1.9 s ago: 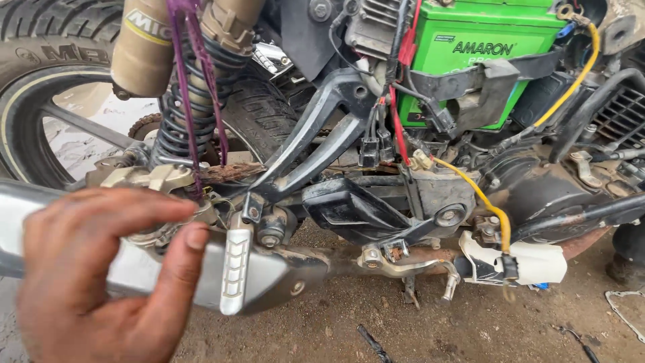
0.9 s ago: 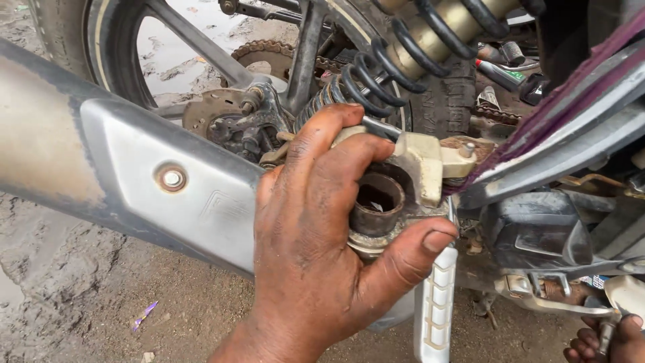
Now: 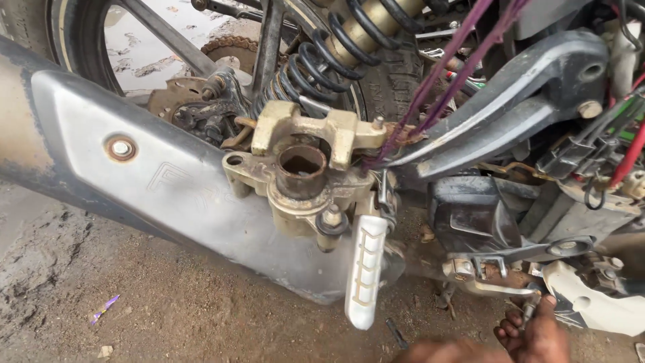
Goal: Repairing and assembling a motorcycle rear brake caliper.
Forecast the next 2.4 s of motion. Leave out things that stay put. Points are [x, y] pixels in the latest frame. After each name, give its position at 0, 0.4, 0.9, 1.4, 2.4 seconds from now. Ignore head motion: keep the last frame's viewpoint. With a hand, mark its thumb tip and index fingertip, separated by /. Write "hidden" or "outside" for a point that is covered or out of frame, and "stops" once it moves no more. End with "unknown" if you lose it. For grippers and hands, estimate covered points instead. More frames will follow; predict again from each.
metal rear brake pedal: [499, 289] [492, 296] [480, 298] [479, 292] [444, 285]
left hand: [433, 347]/[418, 305] [443, 268]/[415, 233] [424, 244]/[420, 228] [413, 247]/[415, 237] [414, 249]/[420, 242]
right hand: [559, 301]/[517, 303] [538, 305]/[526, 308] [536, 305]/[531, 309] [537, 309]/[527, 310] [516, 312]/[504, 311]

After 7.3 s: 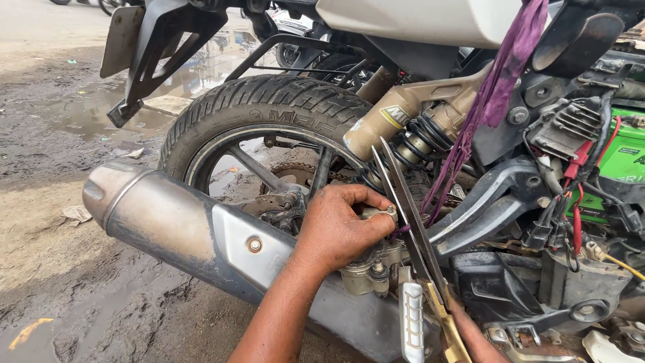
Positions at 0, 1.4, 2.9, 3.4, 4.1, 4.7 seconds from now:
beige metal brake caliper: [368, 257] [376, 264] [348, 283] [324, 276] stops
large brass-handled scissors: [428, 277] [434, 292] [420, 320] [399, 285] [396, 276] [397, 272]
left hand: [391, 221]/[386, 209] [398, 229]/[391, 216] [359, 262]/[358, 245] [324, 244]/[324, 226] [322, 246]/[324, 230] [326, 248]/[328, 233]
right hand: [458, 349]/[452, 303] outside/[454, 315] outside/[439, 322] outside/[427, 278] [393, 360]/[418, 265] [401, 356]/[417, 256]

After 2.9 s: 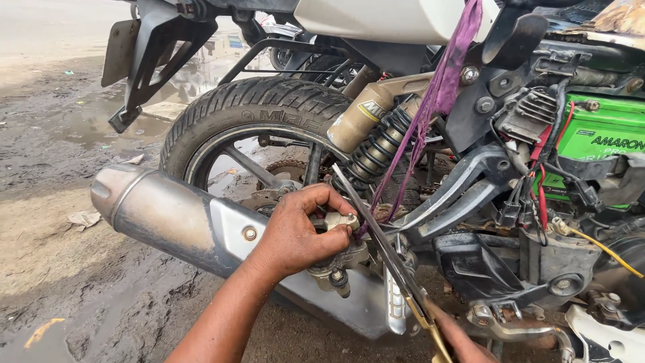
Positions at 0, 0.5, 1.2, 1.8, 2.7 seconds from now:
beige metal brake caliper: [336, 252] [315, 249] [317, 251] stops
large brass-handled scissors: [413, 297] [388, 260] [384, 251] [385, 248] [388, 242]
left hand: [344, 233]/[344, 220] [314, 220]/[314, 205] [313, 223]/[314, 209] [316, 224]/[318, 211] [320, 226]/[320, 215]
right hand: [432, 352]/[431, 299] [392, 334]/[414, 252] [382, 325]/[404, 240] [389, 320]/[403, 233] [393, 317]/[406, 229]

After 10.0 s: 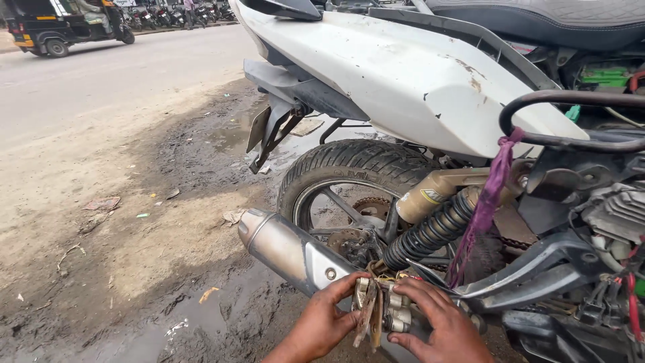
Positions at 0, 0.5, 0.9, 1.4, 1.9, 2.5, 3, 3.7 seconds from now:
beige metal brake caliper: [388, 307] [395, 309] [388, 304] [364, 292] [364, 291] [391, 302] [392, 300] [373, 301]
rusty brake pad: [365, 313] [379, 300] [376, 304] hidden hidden hidden [379, 304] [354, 299]
left hand: [363, 317]/[363, 272] [390, 323]/[369, 271] [384, 310]/[370, 268] [340, 278]/[342, 252] [340, 269]/[336, 250] [387, 300]/[383, 257] [402, 333]/[385, 260] [369, 333]/[367, 270]
right hand: [388, 337]/[391, 282] [392, 343]/[407, 290] [387, 336]/[408, 278] [388, 341]/[410, 279] [386, 336]/[400, 284] [395, 318]/[406, 278] [397, 320]/[411, 282] [403, 317]/[418, 277]

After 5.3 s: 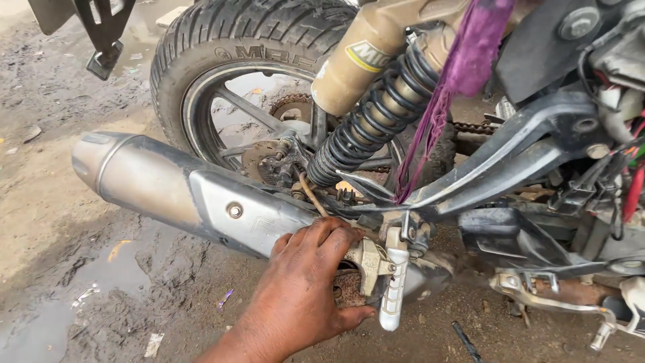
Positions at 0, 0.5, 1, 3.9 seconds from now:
beige metal brake caliper: [363, 270] [307, 258] [333, 256] [342, 260]
rusty brake pad: [348, 289] [301, 270] [327, 269] [335, 270]
left hand: [369, 319]/[355, 233] [330, 300]/[318, 221] [344, 299]/[332, 224] [347, 304]/[333, 231]

